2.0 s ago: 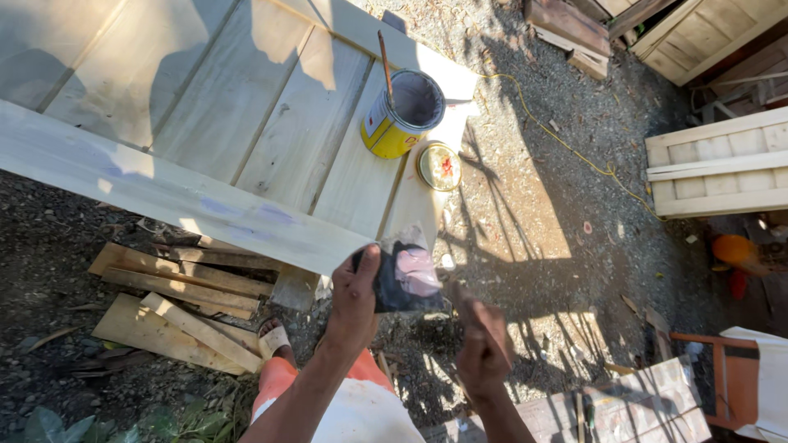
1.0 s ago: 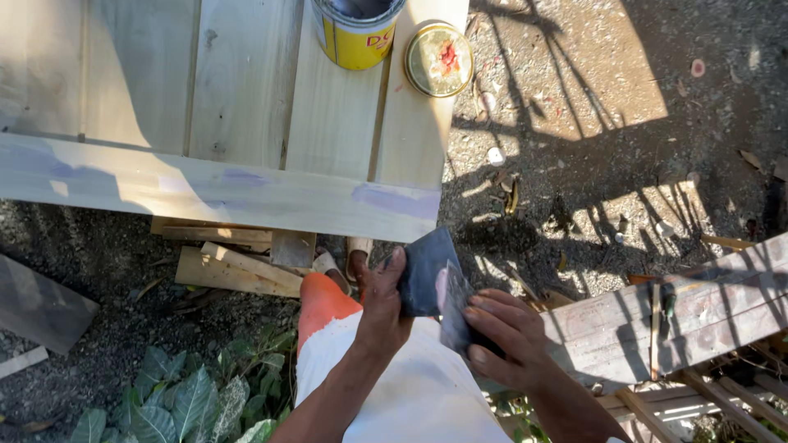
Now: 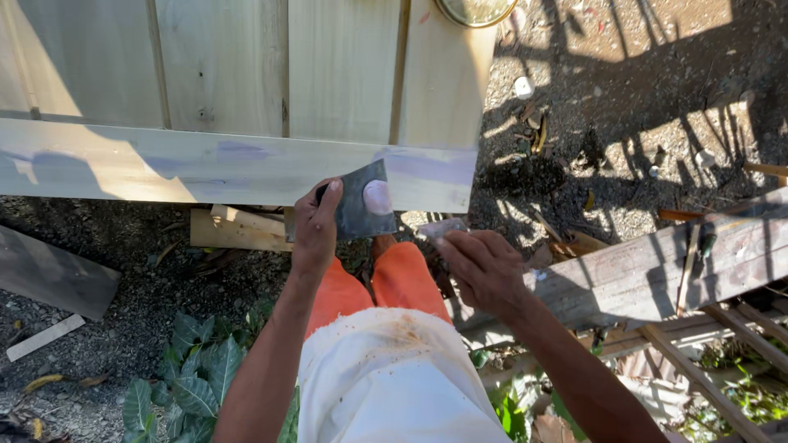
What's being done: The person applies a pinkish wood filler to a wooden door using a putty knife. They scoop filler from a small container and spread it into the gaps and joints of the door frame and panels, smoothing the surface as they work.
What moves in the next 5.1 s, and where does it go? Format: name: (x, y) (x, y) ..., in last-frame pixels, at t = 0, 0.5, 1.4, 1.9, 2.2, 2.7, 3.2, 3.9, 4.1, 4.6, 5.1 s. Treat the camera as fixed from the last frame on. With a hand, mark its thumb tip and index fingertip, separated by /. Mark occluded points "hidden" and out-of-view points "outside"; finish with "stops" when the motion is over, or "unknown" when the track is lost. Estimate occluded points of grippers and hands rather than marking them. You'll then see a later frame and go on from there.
large dark metal scraper with a blob of pink filler: (362, 203) (366, 191) (315, 178) (302, 228) (302, 236) (299, 235) (295, 241) (292, 253) (281, 259) (298, 269) (324, 267)
small metal putty knife with black grip: (443, 231) (406, 207) (419, 197) (413, 184) (426, 179) (439, 186) (444, 195) (435, 175) (386, 171) (425, 180) (440, 169)
left hand: (333, 189)/(346, 190) (348, 171)/(359, 176) (285, 172)/(300, 175) (269, 217)/(285, 217) (268, 223)/(281, 230) (268, 222)/(280, 230) (264, 224)/(280, 223) (261, 240)/(276, 239) (250, 247)/(268, 245) (264, 259)/(283, 259) (294, 257)/(310, 256)
right hand: (452, 260)/(445, 240) (401, 241)/(389, 225) (411, 232)/(395, 204) (405, 213)/(394, 184) (419, 206)/(408, 177) (433, 215)/(426, 182) (436, 215)/(434, 188) (423, 188)/(442, 166) (375, 197)/(391, 165) (420, 207)/(407, 181) (439, 196)/(424, 167)

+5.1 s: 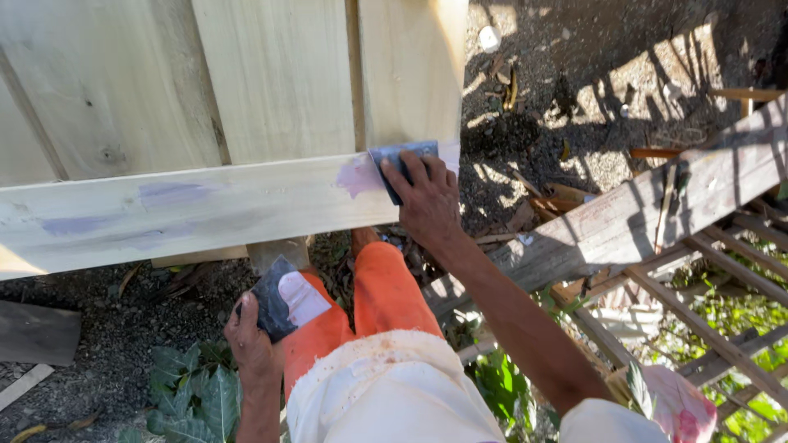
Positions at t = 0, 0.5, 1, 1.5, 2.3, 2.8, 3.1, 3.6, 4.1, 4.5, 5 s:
large dark metal scraper with a blob of pink filler: (286, 299) (290, 290) (277, 273) (133, 361) outside outside outside outside outside outside outside
small metal putty knife with black grip: (404, 165) (432, 161) (400, 196) (173, 225) (140, 153) (115, 206) (106, 221) (80, 227) outside outside outside
left hand: (246, 297)/(266, 289) (253, 293)/(269, 282) (245, 277)/(263, 270) (77, 378)/(96, 354) outside outside outside outside outside outside outside
right hand: (406, 196)/(385, 167) (436, 189)/(417, 162) (407, 214)/(387, 187) (178, 253)/(141, 229) (172, 202)/(114, 163) (133, 239)/(81, 200) (120, 249)/(72, 214) (81, 265)/(60, 228) outside outside outside

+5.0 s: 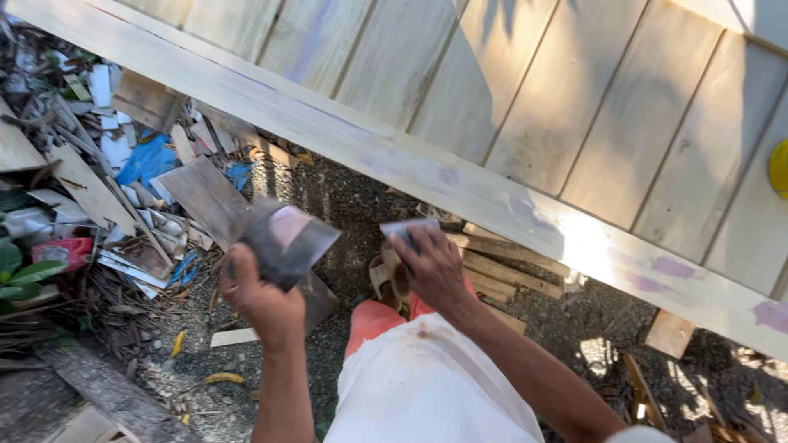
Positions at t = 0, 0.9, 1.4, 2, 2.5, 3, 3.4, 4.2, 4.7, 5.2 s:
large dark metal scraper with a blob of pink filler: (284, 242) (251, 181) (228, 140) (217, 131) (208, 117) (212, 123) (198, 124) (249, 110) (176, 65) outside
small metal putty knife with black grip: (410, 233) (371, 144) (349, 134) (333, 136) (372, 154) (403, 151) (364, 118) (236, 107) (212, 49) (226, 65)
left hand: (238, 249)/(261, 244) (222, 175)/(228, 169) (200, 117)/(218, 128) (204, 120)/(204, 107) (192, 96)/(207, 106) (191, 101)/(200, 101) (173, 94)/(193, 103) (224, 99)/(237, 105) (148, 39)/(173, 49) outside
right hand: (404, 264)/(391, 236) (354, 161)/(354, 134) (336, 152)/(336, 121) (322, 160)/(321, 130) (366, 178)/(361, 146) (391, 161)/(404, 140) (350, 127)/(374, 113) (256, 125)/(256, 100) (224, 86)/(192, 54) (224, 95)/(206, 58)

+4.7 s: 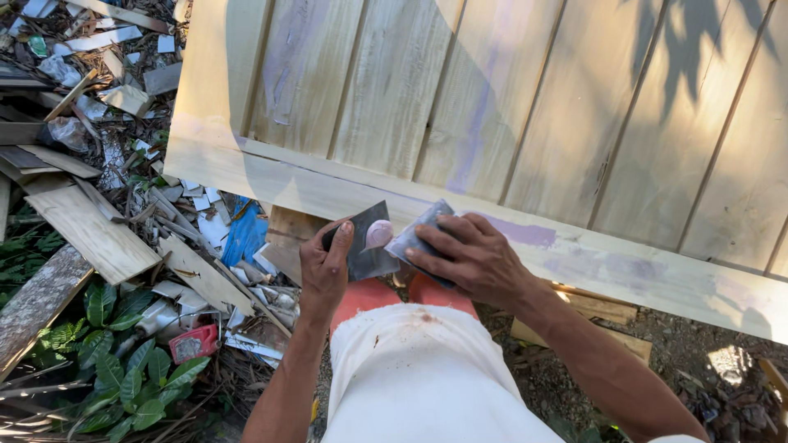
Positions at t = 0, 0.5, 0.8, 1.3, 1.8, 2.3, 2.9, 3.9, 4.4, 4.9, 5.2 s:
large dark metal scraper with a blob of pink filler: (368, 241) (272, 172) (237, 172) (244, 188) (242, 203) (241, 213) (233, 214) (226, 214) (225, 224) (269, 195) (273, 180)
small metal putty knife with black grip: (422, 237) (384, 208) (391, 195) (401, 199) (419, 219) (450, 223) (434, 217) (333, 194) (358, 198) (280, 200) (266, 211)
left hand: (346, 225)/(358, 221) (245, 159)/(259, 159) (206, 153)/(222, 156) (225, 177)/(232, 175) (226, 196)/(229, 181) (221, 194)/(232, 191) (205, 189)/(222, 197) (198, 191)/(220, 194) (203, 201)/(218, 202) (249, 179)/(268, 181) (248, 168)/(267, 170)
right hand: (433, 268)/(411, 252) (385, 236)/(368, 206) (380, 221)/(374, 186) (389, 225)/(383, 193) (417, 244)/(409, 210) (438, 240)/(452, 215) (419, 240)/(419, 206) (334, 211)/(337, 183) (354, 221)/(343, 190) (281, 232)/(262, 201) (266, 244)/(251, 212)

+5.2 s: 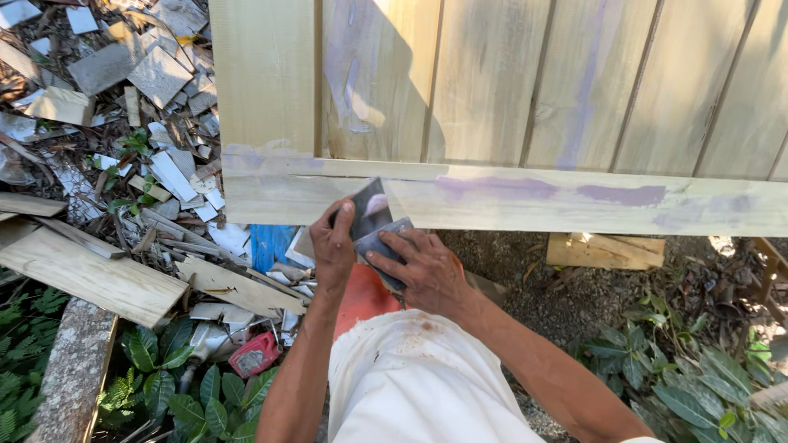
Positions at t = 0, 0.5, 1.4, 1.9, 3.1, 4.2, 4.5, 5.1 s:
large dark metal scraper with a blob of pink filler: (369, 209) (280, 222) (272, 272) (244, 264) (260, 256) (273, 286) (271, 280) (288, 297)
small metal putty knife with black grip: (384, 246) (411, 204) (347, 196) (372, 192) (409, 183) (363, 144) (437, 189) (302, 182)
left hand: (343, 204)/(356, 199) (261, 218)/(267, 210) (235, 272)/(256, 255) (216, 270)/(221, 256) (222, 253)/(243, 243) (239, 279)/(255, 268) (235, 274)/(254, 262) (252, 296)/(265, 281)
right hand: (391, 278)/(374, 253) (410, 230)/(393, 198) (336, 218)/(326, 187) (373, 226)/(367, 199) (404, 212)/(392, 182) (353, 146)/(369, 140) (420, 201)/(429, 179) (303, 202)/(300, 171)

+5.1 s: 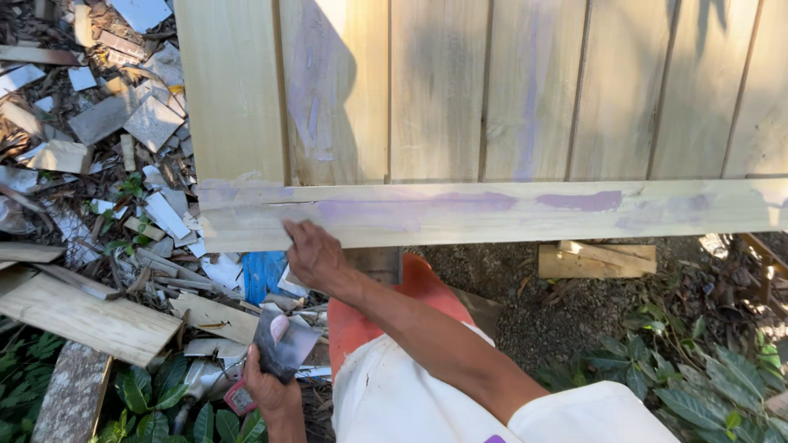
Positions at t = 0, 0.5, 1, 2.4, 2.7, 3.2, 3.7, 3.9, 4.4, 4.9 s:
large dark metal scraper with a blob of pink filler: (284, 342) (278, 320) (274, 252) (174, 289) (179, 300) (179, 301) (167, 318) (170, 315) (183, 311) (148, 333)
small metal putty knife with black grip: (289, 229) (328, 266) (298, 273) (309, 213) (321, 231) (378, 225) (246, 232) (327, 230) (376, 245) (260, 210)
left hand: (248, 346)/(260, 328) (256, 322)/(258, 306) (255, 265)/(264, 248) (130, 287)/(158, 264) (134, 288)/(159, 270) (135, 299)/(163, 280) (123, 312)/(151, 292) (127, 311)/(156, 293) (143, 305)/(167, 286) (105, 331)/(135, 311)
right hand: (292, 248)/(286, 218) (347, 284)/(324, 264) (321, 309)/(285, 298) (310, 243)/(289, 211) (318, 255)/(302, 224) (364, 246)/(370, 218) (263, 248)/(252, 218) (327, 257)/(307, 225) (375, 268)/(371, 238) (264, 234)/(270, 203)

